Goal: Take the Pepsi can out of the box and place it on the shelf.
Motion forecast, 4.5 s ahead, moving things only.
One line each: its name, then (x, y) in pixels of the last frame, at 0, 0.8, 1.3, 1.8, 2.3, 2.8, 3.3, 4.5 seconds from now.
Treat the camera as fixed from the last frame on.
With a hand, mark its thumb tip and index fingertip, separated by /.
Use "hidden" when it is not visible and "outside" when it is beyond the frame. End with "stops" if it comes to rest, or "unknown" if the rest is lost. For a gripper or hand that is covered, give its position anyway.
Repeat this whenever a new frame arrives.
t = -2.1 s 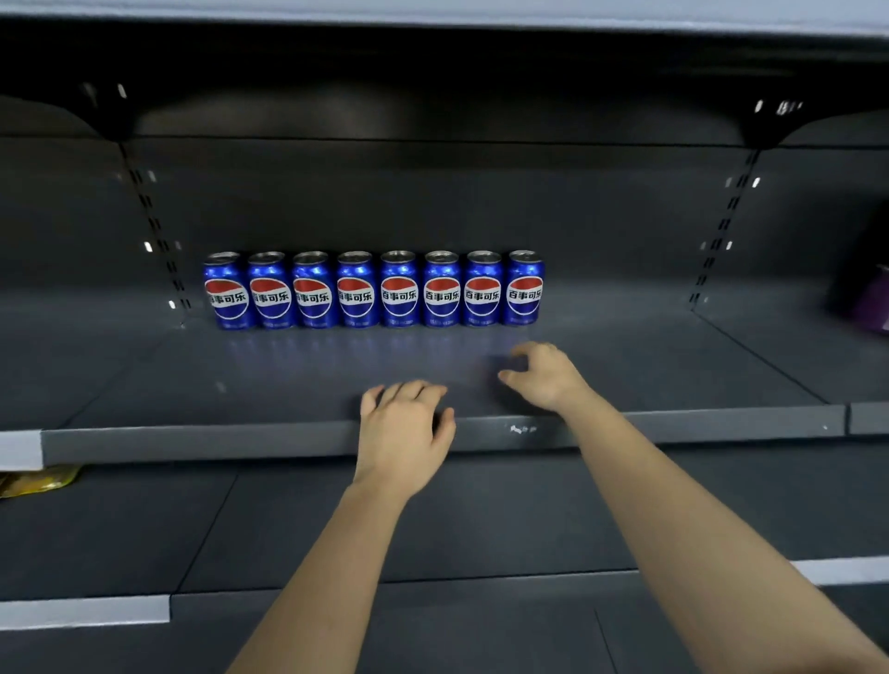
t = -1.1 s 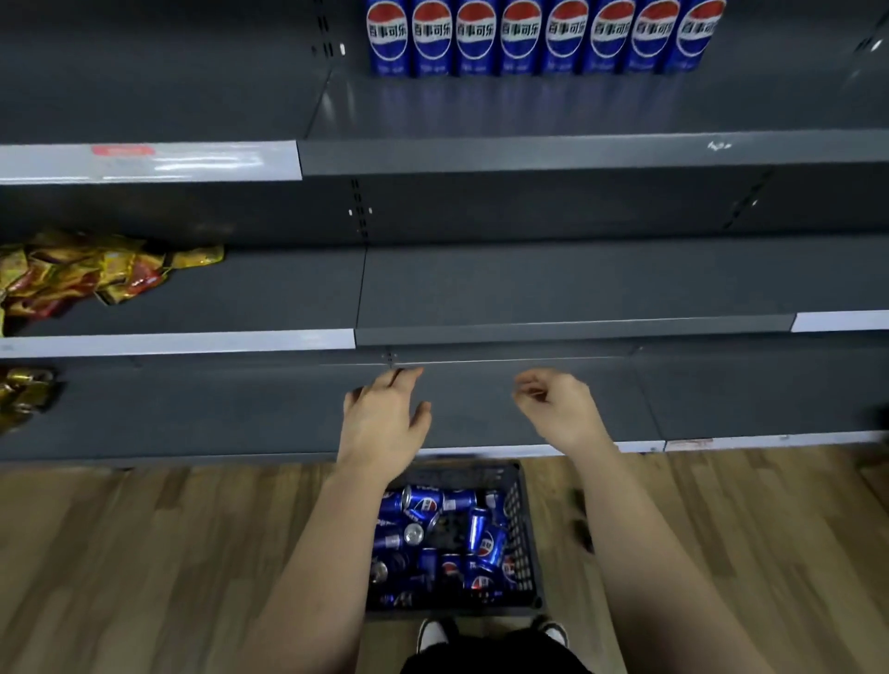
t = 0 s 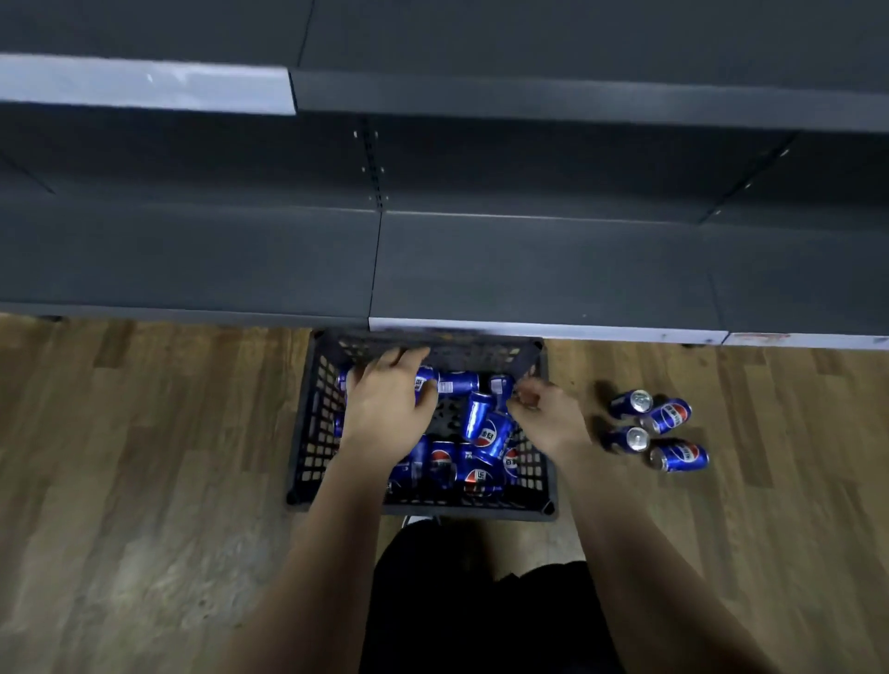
blue Pepsi can: (492, 435) (492, 435) (488, 435) (488, 421) (485, 417) (593, 317) hidden hidden
left hand: (428, 375)/(425, 340) (410, 413)/(405, 390) (408, 416)/(405, 396) (417, 411)/(414, 391) (425, 409)/(424, 389) (450, 308)/(448, 273) outside unknown
right hand: (512, 398)/(512, 388) (484, 435)/(510, 432) (474, 442)/(510, 438) (486, 421)/(507, 426) (490, 414)/(508, 412) (566, 341)/(600, 306) outside unknown

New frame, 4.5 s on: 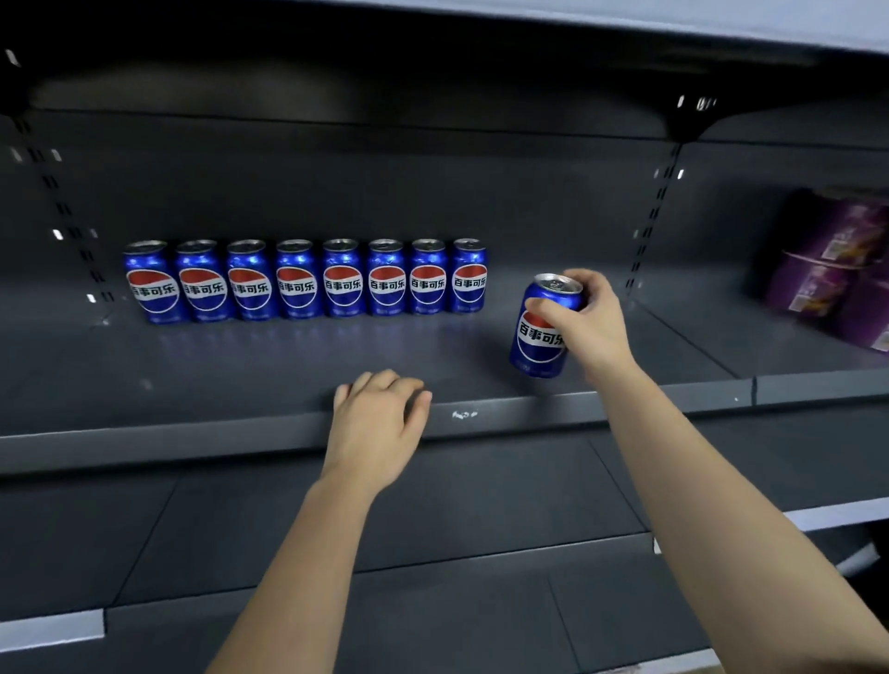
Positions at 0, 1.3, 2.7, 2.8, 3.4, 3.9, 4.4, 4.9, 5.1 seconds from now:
blue Pepsi can: (546, 325) (517, 288) (506, 273) stops
left hand: (423, 390)/(421, 385) (455, 353)/(443, 351) (452, 355)/(439, 348) (452, 354)/(438, 347) (427, 352)/(427, 347) (302, 443)/(311, 424) outside/(43, 671) outside outside
right hand: (530, 303)/(560, 279) (500, 314)/(532, 287) (507, 305)/(524, 299) (506, 305)/(523, 302) (514, 319)/(520, 302) (429, 365)/(423, 343) (254, 615)/(271, 580) outside outside

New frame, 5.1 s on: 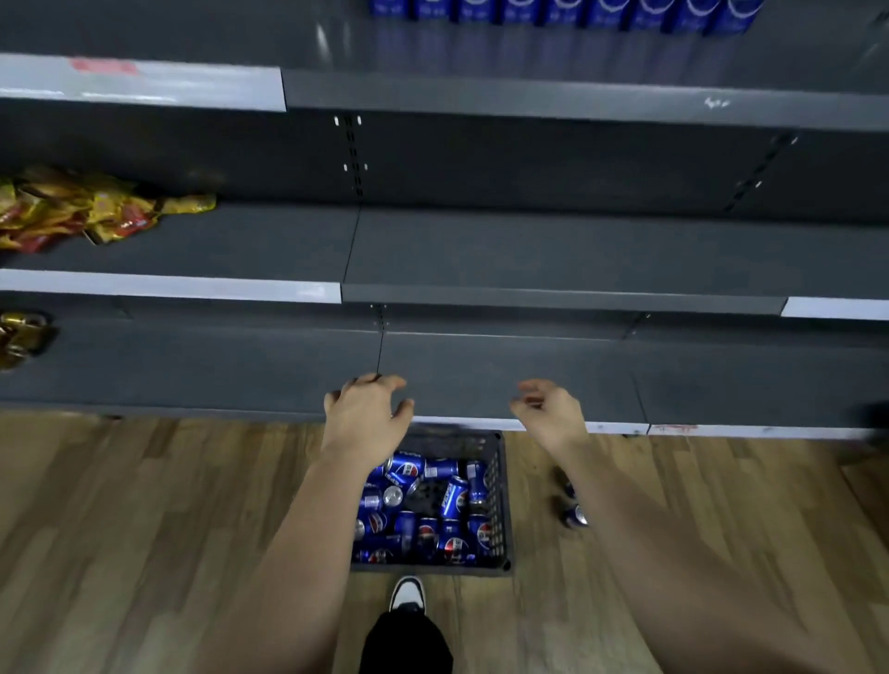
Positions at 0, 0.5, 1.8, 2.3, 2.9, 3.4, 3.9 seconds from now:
blue Pepsi can: (453, 548) (453, 548) (450, 548) (451, 547) (446, 519) (462, 462) (515, 325)
left hand: (409, 392)/(405, 372) (400, 468)/(398, 454) (407, 513)/(404, 501) (405, 512)/(402, 501) (393, 495)/(391, 482) (400, 436)/(399, 422) (444, 302)/(447, 285)
right hand: (512, 403)/(518, 388) (464, 487)/(470, 476) (450, 561)/(452, 534) (457, 561)/(452, 534) (438, 529)/(449, 512) (452, 467)/(467, 461) (503, 339)/(521, 338)

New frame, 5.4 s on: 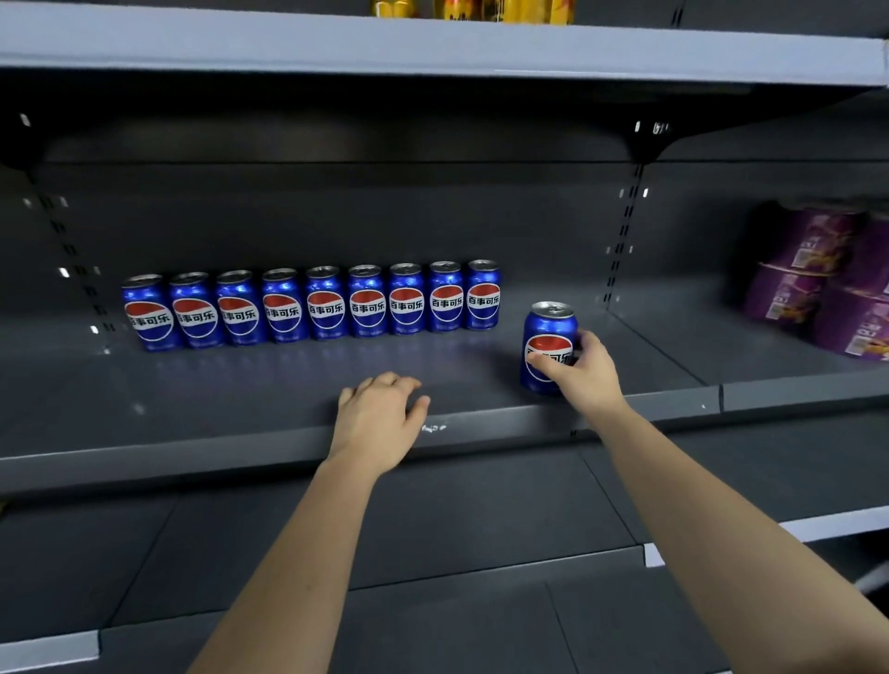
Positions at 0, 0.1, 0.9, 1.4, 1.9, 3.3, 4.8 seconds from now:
blue Pepsi can: (549, 347) (549, 346) (542, 321) (532, 305) (518, 292) (483, 293) hidden
left hand: (423, 393)/(418, 379) (426, 387)/(421, 376) (425, 373)/(416, 379) (428, 374)/(413, 372) (428, 374)/(411, 372) (304, 430)/(302, 399) outside
right hand: (531, 359)/(556, 338) (529, 360)/(562, 326) (519, 344)/(557, 322) (516, 324)/(545, 312) (503, 310)/(533, 304) (384, 388)/(395, 380) outside

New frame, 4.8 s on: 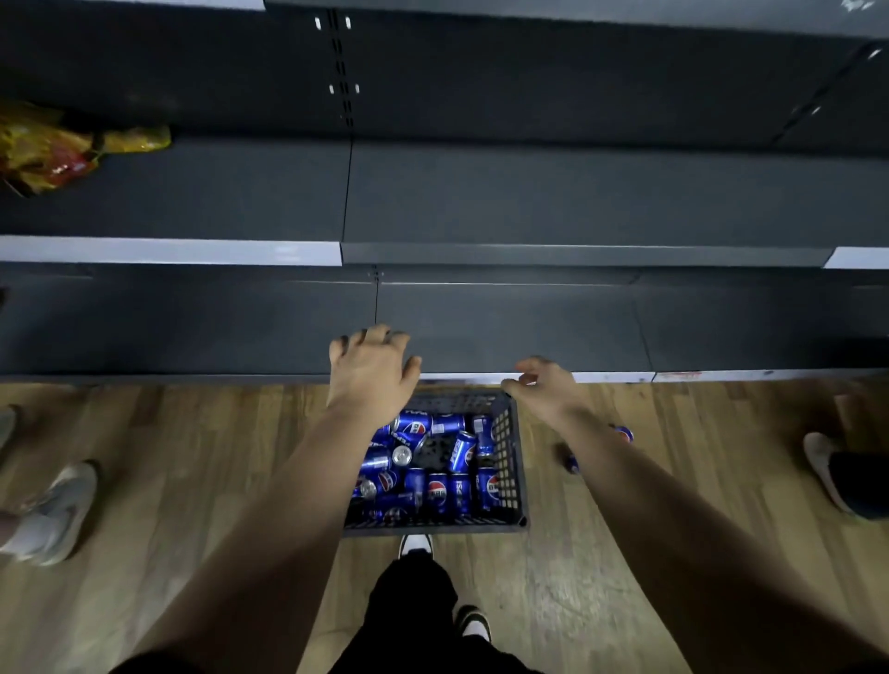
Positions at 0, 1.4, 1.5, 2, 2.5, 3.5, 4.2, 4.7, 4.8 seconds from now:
blue Pepsi can: (461, 452) (459, 457) (459, 457) (461, 454) (459, 454) (467, 446) (550, 382) (691, 248) (724, 211)
left hand: (416, 353)/(404, 331) (408, 452)/(402, 437) (407, 453)/(402, 439) (408, 460)/(404, 447) (410, 458)/(406, 445) (423, 435)/(418, 421) (476, 338)/(466, 309) (585, 206)/(581, 169) (604, 181)/(601, 140)
right hand: (503, 380)/(514, 370) (461, 456)/(471, 455) (458, 456)/(469, 458) (454, 460)/(478, 453) (449, 461)/(462, 456) (473, 436)/(479, 436) (544, 381)/(542, 380) (650, 288)/(651, 249) (675, 259)/(679, 214)

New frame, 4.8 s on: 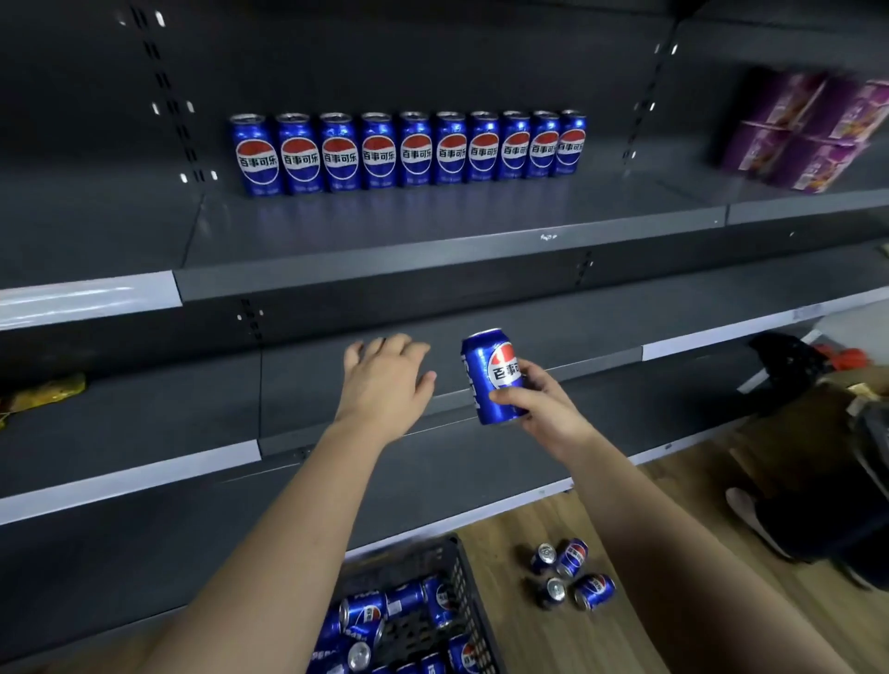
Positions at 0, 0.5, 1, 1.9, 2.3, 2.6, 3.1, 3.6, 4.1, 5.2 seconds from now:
blue Pepsi can: (493, 375) (548, 243) (618, 170) (609, 155) (606, 148) (602, 144) stops
left hand: (430, 367)/(425, 340) (476, 270)/(471, 243) (561, 201)/(549, 185) (556, 193)/(540, 183) (557, 192)/(541, 183) (557, 192)/(541, 182) (558, 192)/(541, 184) (556, 192)/(540, 184) (555, 199)/(541, 194) (351, 403)/(345, 388)
right hand: (490, 404)/(493, 369) (537, 267)/(549, 237) (604, 189)/(629, 157) (593, 177)/(619, 157) (591, 169)/(614, 160) (587, 164)/(607, 159) (587, 161)/(607, 155) (592, 169)/(605, 161) (581, 173)/(591, 165) (429, 377)/(426, 361)

